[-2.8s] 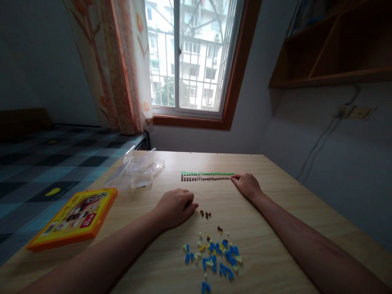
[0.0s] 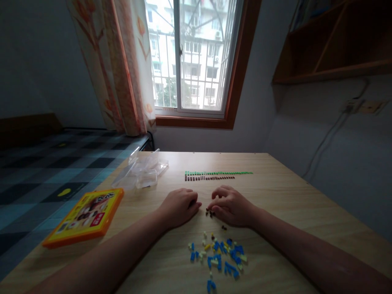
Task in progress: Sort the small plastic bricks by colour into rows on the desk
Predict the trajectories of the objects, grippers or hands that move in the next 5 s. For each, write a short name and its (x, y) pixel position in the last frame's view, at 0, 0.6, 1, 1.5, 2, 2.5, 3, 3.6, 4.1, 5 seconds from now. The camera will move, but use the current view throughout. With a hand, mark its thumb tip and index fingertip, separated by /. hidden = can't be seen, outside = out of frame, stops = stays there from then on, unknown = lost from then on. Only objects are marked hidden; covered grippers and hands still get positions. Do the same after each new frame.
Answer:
small brown brick: (214, 214) (214, 214) (214, 214) (214, 214) (214, 213) (223, 195) (238, 179) stops
left hand: (199, 204)/(192, 208) (199, 204)/(192, 208) (199, 202)/(191, 207) (187, 179)/(189, 195) (176, 171)/(183, 187) (186, 178)/(187, 194) (200, 200)/(194, 208) stops
right hand: (214, 209)/(210, 212) (214, 212)/(208, 211) (221, 191)/(217, 197) (215, 213)/(210, 213) (216, 216)/(215, 216) (228, 196)/(224, 199) (240, 180)/(237, 179) (238, 177)/(237, 177) stops

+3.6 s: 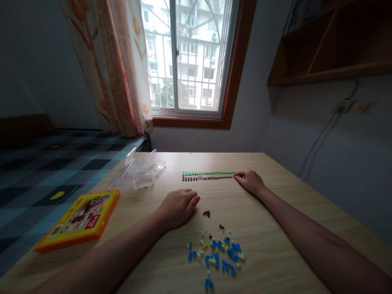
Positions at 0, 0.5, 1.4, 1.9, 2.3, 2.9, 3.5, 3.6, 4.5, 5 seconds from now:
small brown brick: (204, 214) (204, 214) (204, 214) (204, 214) (205, 211) (223, 193) (223, 193) (222, 194) (235, 180) (236, 177)
left hand: (199, 198)/(192, 207) (199, 197)/(192, 207) (199, 198)/(191, 208) (198, 207)/(191, 212) stops
right hand: (236, 177)/(234, 177) (235, 176)/(234, 177) (233, 175)/(232, 175) (212, 213)/(206, 213) (211, 210)/(206, 212) (226, 195)/(226, 194) (225, 194)/(228, 195) (224, 194)/(227, 195) (236, 180)/(235, 181) (237, 176)/(236, 176)

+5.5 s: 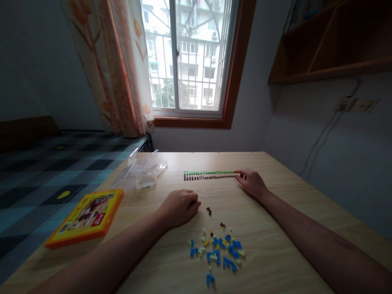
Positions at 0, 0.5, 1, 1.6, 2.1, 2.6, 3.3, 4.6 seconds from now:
small brown brick: (208, 208) (207, 208) (210, 208) (215, 202) (215, 202) (215, 202) (218, 196) (239, 175)
right hand: (236, 176)/(234, 174) (214, 210)/(207, 212) (213, 209)/(210, 211) (219, 200)/(217, 200) (223, 197)/(215, 195) (217, 201)/(218, 202) (219, 197)/(220, 199) (239, 175)/(238, 176)

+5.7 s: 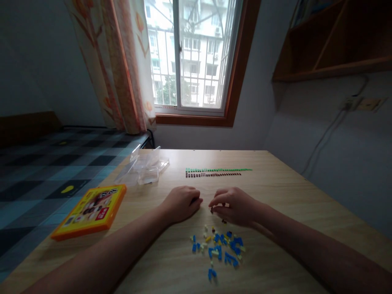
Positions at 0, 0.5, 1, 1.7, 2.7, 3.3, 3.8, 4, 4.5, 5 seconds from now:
small brown brick: (212, 208) (220, 203) (247, 174) (243, 174) (242, 174) hidden hidden hidden hidden hidden
small brown brick: (212, 212) (212, 212) (212, 212) (212, 212) (214, 205) (233, 180) (244, 174) stops
right hand: (215, 210)/(211, 211) (224, 205)/(219, 209) (248, 174)/(248, 173) (244, 173)/(245, 174) (217, 207)/(214, 210) (236, 182)/(230, 179) (247, 174)/(243, 169) stops

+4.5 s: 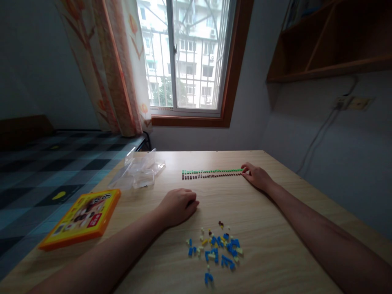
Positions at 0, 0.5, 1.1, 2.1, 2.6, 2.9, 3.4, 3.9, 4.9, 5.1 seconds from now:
small brown brick: (220, 222) (220, 222) (220, 222) (210, 211) (202, 206) (202, 206) (200, 207) (200, 207) hidden hidden
small brown brick: (222, 224) (222, 224) (222, 224) (222, 224) (222, 222) (219, 219) (218, 213) (213, 209) hidden hidden
left hand: (197, 203)/(189, 208) (197, 203)/(189, 209) (199, 206)/(193, 211) (205, 214)/(212, 215) (201, 206)/(201, 209) (202, 207)/(200, 211) (199, 204)/(202, 205) (198, 207)/(202, 209) (210, 230)/(202, 220) (209, 233)/(201, 220)
right hand: (244, 174)/(242, 170) (243, 174)/(242, 171) (244, 174)/(246, 173) (221, 192)/(222, 190) (225, 226)/(221, 225) (224, 222)/(219, 223) (221, 211)/(218, 211) (216, 211)/(214, 211) (227, 228)/(227, 218) (226, 224)/(227, 218)

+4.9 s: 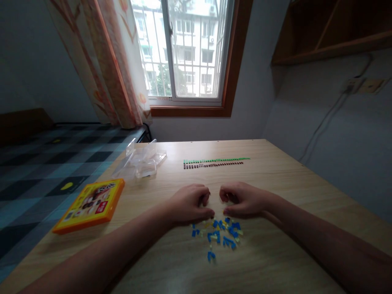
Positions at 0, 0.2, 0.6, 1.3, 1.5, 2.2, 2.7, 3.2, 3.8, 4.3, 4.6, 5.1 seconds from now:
small brown brick: hidden hidden hidden hidden hidden (217, 196) (218, 197) (217, 196) (217, 196) (216, 194) (216, 193) (223, 184)
small brown brick: (213, 217) (212, 218) (207, 213) (205, 212) (205, 207) (204, 193) stops
left hand: (211, 215)/(203, 206) (210, 218)/(203, 206) (205, 209)/(201, 202) (206, 212)/(201, 203) (207, 211)/(200, 204) (199, 197)/(197, 195) (196, 196)/(201, 196) (196, 198)/(200, 200) (194, 199)/(195, 199) (196, 194)/(196, 194) (195, 197)/(197, 197) (197, 194)/(199, 195)
right hand: (228, 213)/(227, 204) (227, 209)/(228, 203) (228, 211)/(227, 204) (230, 212)/(229, 205) (227, 207)/(228, 204) (221, 196)/(218, 196) (221, 195)/(218, 197) (221, 197)/(218, 198) (223, 198)/(218, 199) (220, 194)/(217, 195) (220, 194)/(217, 195) (226, 184)/(224, 186)

